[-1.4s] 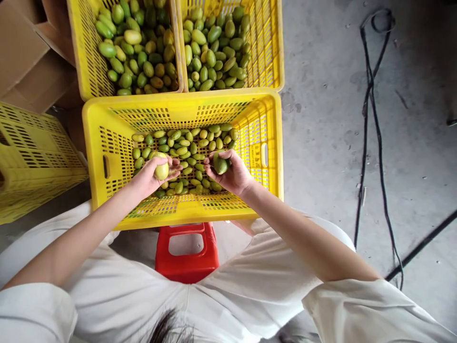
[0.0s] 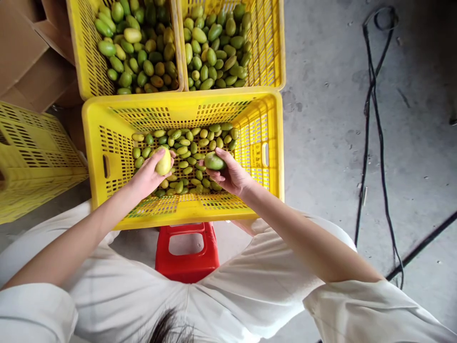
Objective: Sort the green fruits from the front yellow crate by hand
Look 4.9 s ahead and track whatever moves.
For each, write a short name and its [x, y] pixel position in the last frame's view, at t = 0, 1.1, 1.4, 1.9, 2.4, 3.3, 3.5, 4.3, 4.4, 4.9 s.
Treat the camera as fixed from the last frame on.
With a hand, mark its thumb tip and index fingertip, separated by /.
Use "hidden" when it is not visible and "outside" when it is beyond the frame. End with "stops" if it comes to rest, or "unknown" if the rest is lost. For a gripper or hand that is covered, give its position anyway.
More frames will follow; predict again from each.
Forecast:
pale yellow oval fruit: [164, 162] [164, 173] [162, 173] [159, 172] [161, 165] [168, 169] [165, 167] [164, 167] [169, 163] [162, 166]
dark green oval fruit: [215, 163] [216, 175] [215, 170] [215, 173] [218, 169] [217, 171] [216, 172] [215, 170] [210, 165] [216, 165]
left hand: [169, 149]/[170, 157] [173, 153]/[173, 166] [177, 166]/[167, 162] [161, 142]/[166, 165] [181, 169]/[170, 160] [178, 166]/[172, 160] [171, 155]/[173, 156] [171, 153]/[174, 158] [169, 150]/[175, 154] [180, 163]/[174, 160]
right hand: [210, 146]/[211, 157] [208, 152]/[206, 163] [204, 158]/[205, 158] [208, 148]/[205, 164] [207, 165]/[211, 161] [206, 160]/[213, 161] [206, 155]/[208, 164] [207, 152]/[205, 157] [209, 152]/[203, 153] [206, 165]/[208, 159]

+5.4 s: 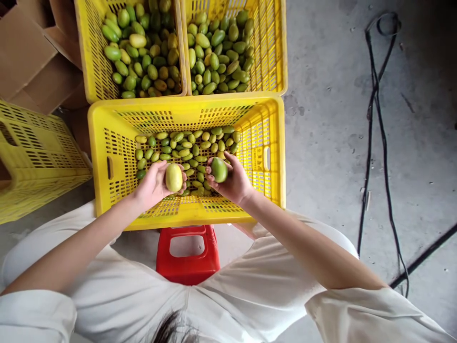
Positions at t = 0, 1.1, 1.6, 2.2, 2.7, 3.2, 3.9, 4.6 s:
pale yellow oval fruit: [174, 177] [173, 168] [163, 183] [169, 175] [173, 175] [179, 184] [158, 167] [158, 173]
dark green oval fruit: [219, 170] [214, 165] [230, 168] [224, 170] [215, 166] [216, 179] [222, 171] [218, 172]
left hand: [173, 157]/[180, 170] [172, 157]/[176, 159] [176, 169]/[174, 170] [177, 160]/[180, 163] [175, 166]/[180, 164] [188, 182]/[191, 180] [167, 153]/[162, 154] [171, 149]/[163, 154]
right hand: [216, 150]/[211, 160] [215, 154]/[215, 152] [227, 144]/[221, 159] [212, 158]/[217, 159] [215, 155]/[207, 152] [205, 166]/[210, 169] [212, 155]/[212, 166] [214, 151]/[213, 161]

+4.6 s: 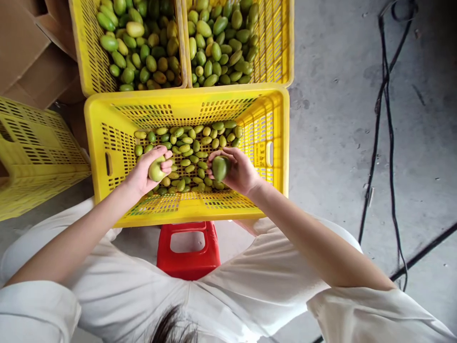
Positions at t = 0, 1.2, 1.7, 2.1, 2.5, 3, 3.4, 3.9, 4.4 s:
pale yellow oval fruit: [157, 170] [176, 171] [150, 159] [150, 177] [148, 178] [155, 173] [122, 55] hidden hidden
dark green oval fruit: [219, 169] [215, 173] [233, 163] [221, 183] [234, 72] hidden hidden hidden hidden
left hand: [170, 144]/[162, 150] [184, 165]/[179, 165] [161, 139]/[158, 152] [152, 166]/[157, 172] [150, 165]/[153, 172] [154, 163]/[157, 164] [79, 27]/[101, 33] [176, 146]/[178, 143] [188, 154]/[185, 148]
right hand: [215, 146]/[214, 157] [198, 168]/[205, 176] [227, 138]/[221, 155] [217, 171]/[220, 174] [249, 69]/[239, 80] [213, 192]/[213, 185] [215, 188]/[215, 183] [215, 190]/[213, 193] [216, 192]/[214, 198]

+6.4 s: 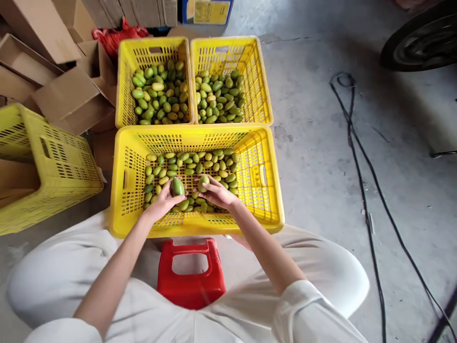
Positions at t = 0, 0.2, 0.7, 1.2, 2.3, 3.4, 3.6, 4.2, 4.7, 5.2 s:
large bright green oval fruit: [177, 188] [182, 190] [181, 196] [176, 185] [178, 187] [181, 179] [176, 181] [175, 178] [181, 174] [177, 180]
small light green oval fruit: [204, 183] [213, 183] [220, 193] [227, 192] [226, 181] [223, 168] [224, 174] [232, 175] [216, 174] [220, 183]
left hand: [184, 195]/[181, 181] [182, 189]/[185, 182] [200, 194]/[193, 191] [189, 182]/[184, 178] [188, 168]/[189, 183] [187, 170]/[183, 167] [194, 177]/[186, 176] [188, 173]/[181, 168] [178, 157]/[185, 165] [189, 171]/[183, 172]
right hand: [201, 185]/[198, 177] [214, 184]/[209, 177] [211, 186]/[213, 186] [215, 183]/[220, 179] [219, 162]/[214, 172] [220, 165]/[221, 159] [213, 171]/[214, 169] [223, 163]/[228, 161] [218, 160]/[212, 165] [212, 170]/[211, 176]

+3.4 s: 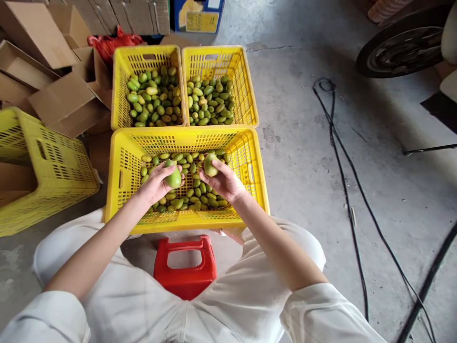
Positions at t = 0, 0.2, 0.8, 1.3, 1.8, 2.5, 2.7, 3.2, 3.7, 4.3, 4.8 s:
large bright green oval fruit: [172, 175] [168, 177] [167, 174] [173, 171] [168, 176] [166, 176] [170, 183] [168, 178] [173, 174] [175, 189] [174, 186]
small light green oval fruit: [211, 165] [211, 171] [218, 171] [205, 171] [208, 179] [216, 174] [210, 179] [215, 179] [208, 177] [213, 178] [211, 174]
left hand: [178, 167]/[175, 165] [183, 173]/[177, 173] [178, 170]/[173, 166] [170, 156]/[176, 163] [179, 168]/[174, 170] [178, 171]/[172, 168] [183, 167]/[179, 178] [179, 171]/[174, 168] [168, 162]/[174, 165] [186, 173]/[184, 182] [185, 175]/[181, 175]
right hand: [207, 162]/[209, 157] [201, 168]/[202, 166] [210, 160]/[215, 159] [206, 158]/[201, 163] [200, 167]/[200, 172] [207, 158]/[212, 165] [204, 156]/[205, 172] [205, 162]/[212, 164] [208, 164]/[202, 161] [205, 160]/[206, 171] [202, 170]/[205, 166]

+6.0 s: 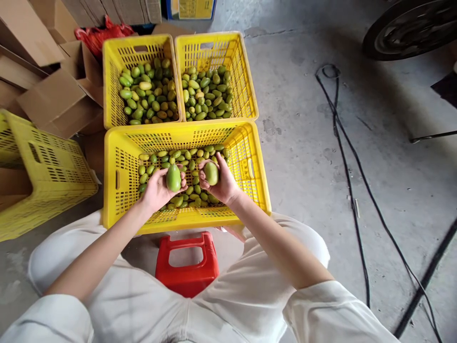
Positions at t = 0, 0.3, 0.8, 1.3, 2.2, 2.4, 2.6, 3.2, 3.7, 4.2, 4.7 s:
large bright green oval fruit: [174, 178] [168, 188] [170, 184] [165, 185] [163, 183] [170, 178] [173, 173] [161, 180] [167, 181] [174, 179] [166, 184]
small light green oval fruit: [211, 173] [209, 177] [206, 175] [211, 183] [212, 176] [213, 173] [204, 168] [212, 179] [210, 170] [210, 169] [209, 177]
left hand: [171, 164]/[178, 167] [180, 175]/[173, 174] [171, 169]/[174, 171] [175, 171]/[172, 177] [173, 172]/[170, 173] [166, 168]/[172, 167] [171, 166]/[173, 164] [164, 160]/[168, 171] [175, 165]/[172, 170] [173, 170]/[175, 168] [179, 168]/[174, 179]
right hand: [207, 150]/[202, 164] [198, 167]/[202, 165] [202, 157]/[199, 166] [197, 161]/[203, 175] [203, 155]/[206, 169] [207, 153]/[204, 161] [205, 157]/[203, 150] [201, 157]/[205, 170] [200, 168]/[205, 162] [208, 155]/[203, 157] [198, 163]/[202, 167]

